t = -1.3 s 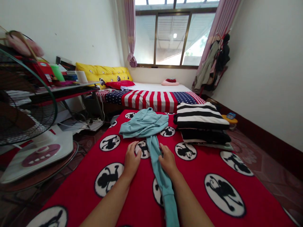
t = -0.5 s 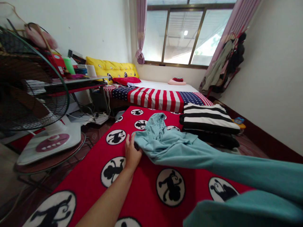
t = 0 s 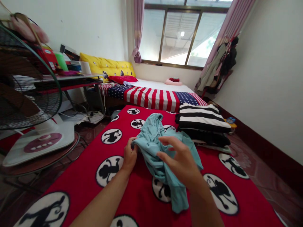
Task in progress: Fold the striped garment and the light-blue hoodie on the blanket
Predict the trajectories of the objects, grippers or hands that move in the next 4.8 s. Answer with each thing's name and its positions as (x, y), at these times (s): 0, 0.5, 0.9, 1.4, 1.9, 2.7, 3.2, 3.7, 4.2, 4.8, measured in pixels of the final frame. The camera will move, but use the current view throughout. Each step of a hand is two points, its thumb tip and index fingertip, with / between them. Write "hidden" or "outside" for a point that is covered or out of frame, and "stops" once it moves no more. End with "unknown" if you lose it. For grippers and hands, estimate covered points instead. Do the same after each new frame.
light-blue hoodie: (156, 148) (161, 148) (150, 172) (154, 170) (159, 159) (157, 154) (153, 158) (148, 170) (152, 154) (150, 157)
left hand: (138, 142)/(138, 140) (131, 141)/(135, 137) (142, 145)/(139, 136) (135, 147)/(140, 145) (120, 133)/(123, 130) (140, 177)/(147, 149) (120, 148)/(124, 140) (117, 131)/(111, 124) (151, 162)/(150, 154) (144, 156)/(147, 156)
right hand: (159, 152)/(158, 139) (152, 175)/(154, 171) (152, 157)/(155, 143) (176, 142)/(178, 137) (182, 148)/(188, 134) (156, 172)/(149, 154) (176, 159)/(177, 160) (208, 144)/(206, 138) (179, 142)/(179, 138) (183, 147)/(185, 150)

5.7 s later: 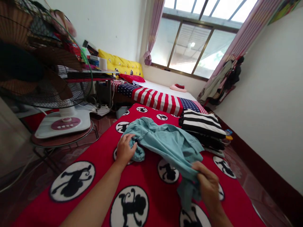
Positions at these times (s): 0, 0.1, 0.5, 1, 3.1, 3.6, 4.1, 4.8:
light-blue hoodie: (166, 144) (169, 148) (172, 156) (156, 171) (153, 164) (160, 170) (157, 165) (159, 168)
left hand: (135, 142)/(136, 135) (134, 145)/(135, 135) (131, 148)/(135, 149) (92, 166)/(96, 169) unknown
right hand: (196, 173)/(191, 172) (223, 182)/(221, 179) (191, 191)/(185, 174) (184, 196)/(178, 190) (221, 152)/(224, 149) (197, 152)/(196, 148) (198, 137)/(195, 136) (181, 135)/(179, 133)

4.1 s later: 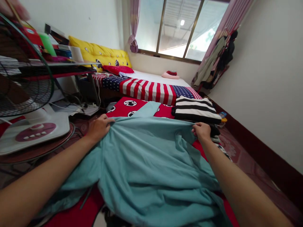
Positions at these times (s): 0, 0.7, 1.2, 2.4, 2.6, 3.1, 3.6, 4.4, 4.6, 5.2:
light-blue hoodie: (149, 164) (153, 166) (149, 164) (144, 160) (140, 161) (142, 157) (146, 158) (147, 183) (147, 178) (148, 174)
left hand: (111, 124)/(115, 122) (149, 125)/(148, 125) (155, 130)/(154, 123) (108, 206)/(117, 176) (111, 197)/(123, 183) (131, 209)/(147, 200) (118, 191)/(130, 183) (109, 163)/(108, 147) (95, 160)/(99, 146) (128, 149)/(132, 142)
right hand: (192, 126)/(189, 125) (174, 126)/(172, 125) (160, 129)/(162, 123) outside/(191, 200) (204, 226)/(187, 206) (204, 172)/(209, 166) (222, 160)/(220, 159) (202, 174)/(198, 157) (188, 160)/(186, 143) (203, 144)/(203, 141)

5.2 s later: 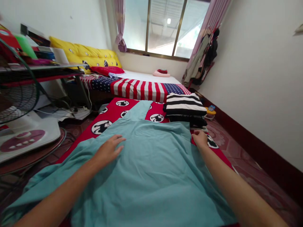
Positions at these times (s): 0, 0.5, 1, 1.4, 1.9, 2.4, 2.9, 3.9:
light-blue hoodie: (144, 167) (150, 169) (146, 164) (141, 165) (142, 174) (141, 173) (137, 165) (141, 155)
left hand: (123, 146)/(126, 139) (131, 145)/(133, 137) (132, 145)/(134, 137) (133, 145)/(135, 137) (127, 143)/(123, 133) (113, 202)/(123, 180) outside unknown
right hand: (192, 134)/(192, 132) (189, 140)/(192, 141) (170, 130)/(171, 125) (159, 129)/(161, 122) (162, 137)/(163, 129) (189, 190)/(186, 185) (202, 217)/(191, 195) (180, 126)/(181, 122)

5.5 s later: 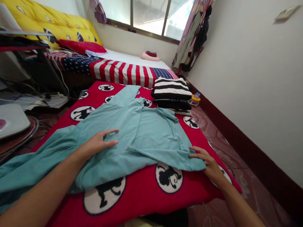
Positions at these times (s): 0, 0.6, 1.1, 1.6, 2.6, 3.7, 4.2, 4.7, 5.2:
light-blue hoodie: (130, 139) (126, 134) (125, 137) (125, 138) (126, 139) (124, 138) (123, 137) (123, 138) (125, 140)
left hand: (119, 139)/(119, 131) (109, 134)/(106, 124) (94, 163)/(94, 148) (100, 157)/(102, 148) (78, 201)/(65, 197) (131, 156)/(137, 150) (129, 155)/(136, 147) (132, 158)/(140, 151) (112, 125)/(106, 121)
right hand: (193, 161)/(190, 157) (183, 133)/(185, 135) (184, 133)/(186, 137) (182, 131)/(185, 128) (163, 143)/(162, 134) (170, 144)/(166, 142) (180, 132)/(181, 134) (167, 128)/(166, 128) (156, 134)/(155, 136)

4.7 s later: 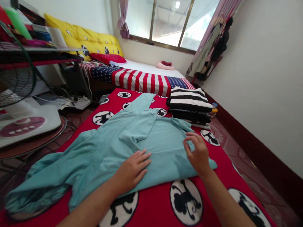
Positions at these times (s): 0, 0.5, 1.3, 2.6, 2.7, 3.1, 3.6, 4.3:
light-blue hoodie: (137, 148) (139, 150) (136, 151) (136, 149) (135, 151) (133, 151) (129, 151) (132, 150)
left hand: (146, 172)/(154, 164) (128, 133)/(122, 127) (130, 135)/(130, 131) (105, 204)/(110, 202) (105, 193)/(105, 192) (111, 180)/(107, 178) (90, 182)/(92, 184) (106, 183)/(109, 170)
right hand: (185, 143)/(184, 142) (171, 148)/(169, 149) (149, 113)/(142, 108) (216, 165)/(207, 161) (218, 160)/(208, 155) (143, 150)/(144, 141) (145, 143)/(146, 144) (145, 151)/(141, 142)

